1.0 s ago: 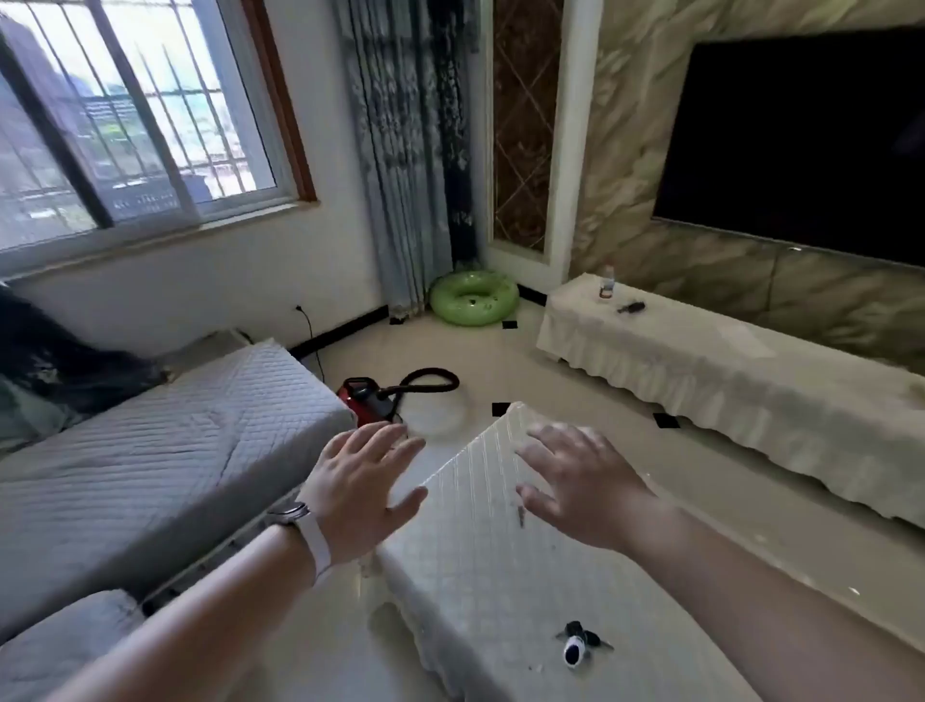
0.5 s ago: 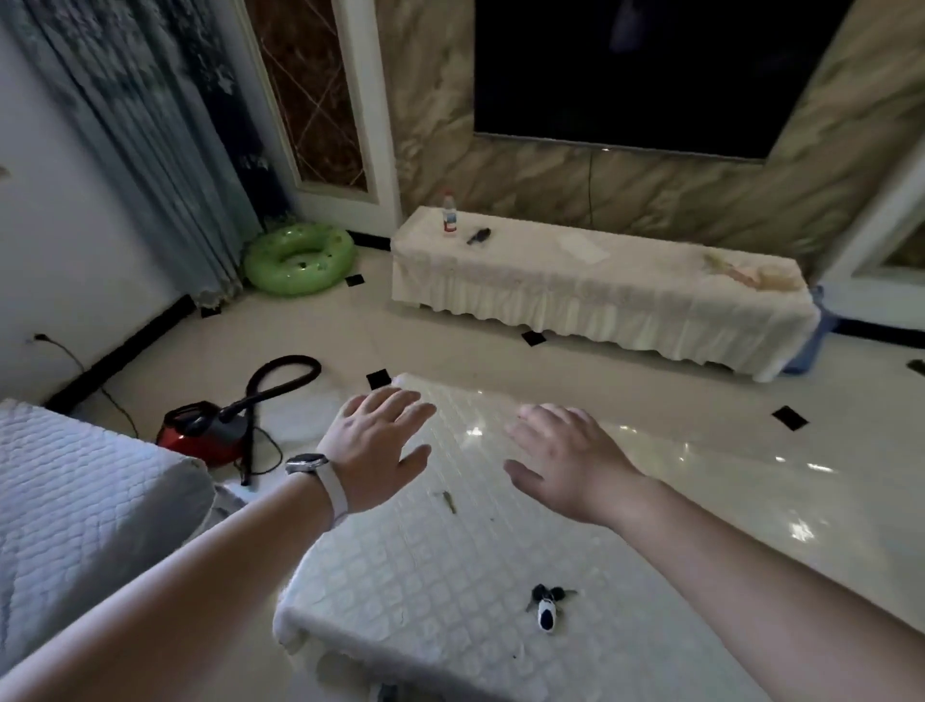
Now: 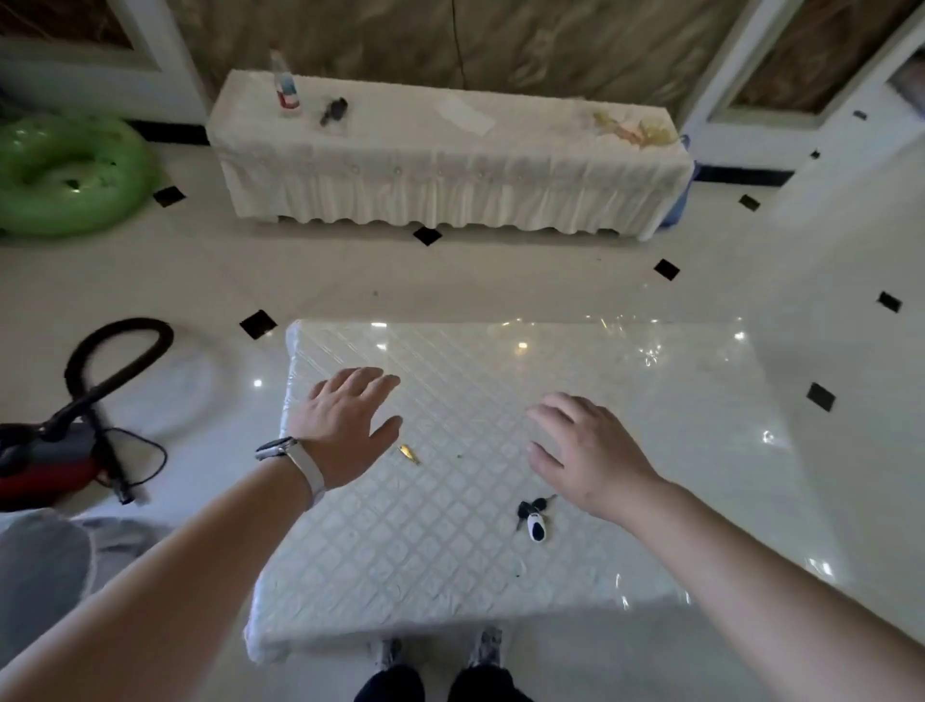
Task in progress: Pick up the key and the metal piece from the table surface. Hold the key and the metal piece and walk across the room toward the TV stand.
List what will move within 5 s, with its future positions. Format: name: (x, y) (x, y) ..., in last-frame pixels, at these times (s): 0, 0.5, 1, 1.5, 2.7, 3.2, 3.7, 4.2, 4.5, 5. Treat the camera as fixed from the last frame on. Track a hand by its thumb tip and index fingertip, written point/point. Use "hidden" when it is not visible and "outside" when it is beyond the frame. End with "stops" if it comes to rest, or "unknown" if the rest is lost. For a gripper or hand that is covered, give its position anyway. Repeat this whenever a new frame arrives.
bunch of keys with black-and-white fob: (535, 518) (535, 518) (529, 518) (527, 537) (716, 544) outside outside outside outside outside
small slim metal piece: (409, 454) (409, 454) (415, 462) (411, 463) (650, 440) outside outside outside outside outside
left hand: (399, 416)/(393, 376) (433, 467)/(432, 449) (411, 469)/(409, 454) (406, 468)/(400, 470) (632, 449)/(630, 451) (918, 609)/outside outside outside outside outside
right hand: (533, 445)/(534, 417) (527, 499)/(530, 490) (528, 529)/(537, 507) (526, 528)/(530, 527) (721, 536)/(722, 544) outside outside outside outside outside

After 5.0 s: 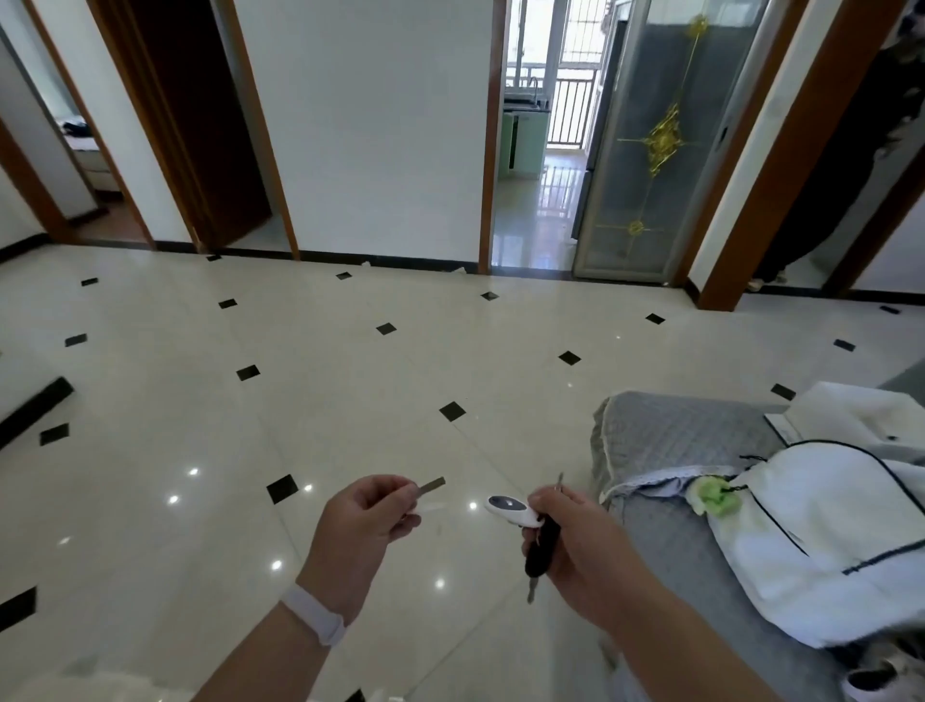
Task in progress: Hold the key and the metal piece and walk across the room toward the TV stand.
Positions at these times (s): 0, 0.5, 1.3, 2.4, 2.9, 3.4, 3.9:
bunch of keys with black-and-white fob: (533, 527) (480, 367) (319, 295) (73, 240) outside outside outside
small slim metal piece: (428, 488) (404, 360) (246, 316) outside outside outside outside
left hand: (411, 491)/(416, 490) (394, 366)/(395, 363) (236, 322)/(238, 317) outside outside outside outside
right hand: (529, 510)/(532, 511) (475, 360)/(481, 357) (314, 290)/(317, 288) (68, 237)/(70, 232) outside outside outside

